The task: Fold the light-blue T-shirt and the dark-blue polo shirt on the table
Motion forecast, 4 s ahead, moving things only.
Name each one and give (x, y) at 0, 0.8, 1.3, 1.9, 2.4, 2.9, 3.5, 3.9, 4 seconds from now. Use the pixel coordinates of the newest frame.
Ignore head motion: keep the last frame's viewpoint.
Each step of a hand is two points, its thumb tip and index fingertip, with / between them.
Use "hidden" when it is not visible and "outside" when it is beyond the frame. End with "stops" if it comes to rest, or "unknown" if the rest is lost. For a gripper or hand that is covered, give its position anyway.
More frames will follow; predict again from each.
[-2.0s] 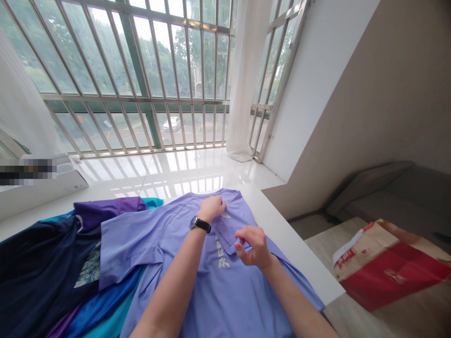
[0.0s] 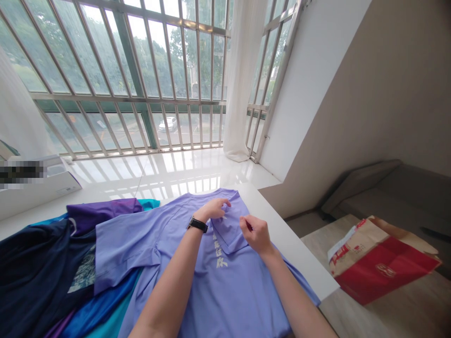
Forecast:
left hand: (220, 212)/(231, 207) (230, 207)/(234, 204) (231, 208)/(236, 197) (228, 209)/(238, 200) (233, 203)/(239, 197) (229, 208)/(232, 198) (226, 200)/(228, 195) (226, 205)/(228, 200) (226, 205)/(228, 200)

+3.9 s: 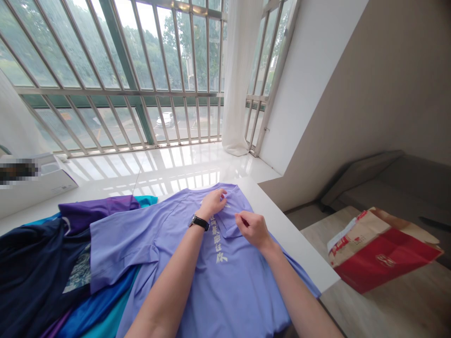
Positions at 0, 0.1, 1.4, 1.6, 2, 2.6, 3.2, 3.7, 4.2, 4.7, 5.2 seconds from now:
light-blue T-shirt: (202, 255) (202, 256) (203, 256) (203, 256) (203, 257) (203, 257) (204, 258) (205, 257) (207, 258) (204, 258) (199, 268)
left hand: (224, 200)/(227, 195) (225, 200)/(227, 195) (225, 200)/(227, 197) (225, 200)/(227, 197) (225, 200)/(227, 198) (218, 207)/(222, 199) (217, 209)/(222, 202) (214, 210)/(221, 203) (212, 199)/(219, 193) (218, 195)/(223, 190) (251, 213)/(252, 210)
right hand: (237, 215)/(240, 227) (237, 215)/(240, 227) (235, 216)/(240, 229) (234, 216)/(240, 229) (234, 217)/(240, 228) (232, 220)/(232, 222) (241, 204)/(237, 201) (236, 194)/(231, 192) (241, 184)/(240, 186) (268, 226)/(269, 223) (296, 285)/(293, 276)

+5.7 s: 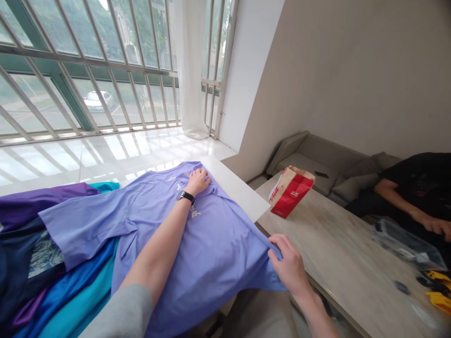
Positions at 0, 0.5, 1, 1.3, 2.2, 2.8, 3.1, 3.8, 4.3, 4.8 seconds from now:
light-blue T-shirt: (176, 235) (170, 235) (170, 234) (171, 235) (172, 233) (175, 231) (176, 229) (180, 226) stops
left hand: (209, 178)/(207, 175) (209, 179)/(206, 175) (209, 179)/(208, 174) (209, 180)/(208, 175) (210, 195)/(208, 188) (201, 184)/(199, 184) (183, 179)/(181, 176) (180, 175)/(180, 176) (175, 173)/(175, 173) (177, 176)/(177, 172)
right hand: (272, 251)/(265, 244) (242, 291)/(230, 284) (241, 294)/(229, 288) (243, 289)/(232, 270) (254, 263)/(250, 263) (249, 279)/(243, 273) (247, 243)/(242, 244) (197, 168)/(193, 168) (206, 160)/(204, 162) (205, 166)/(200, 162)

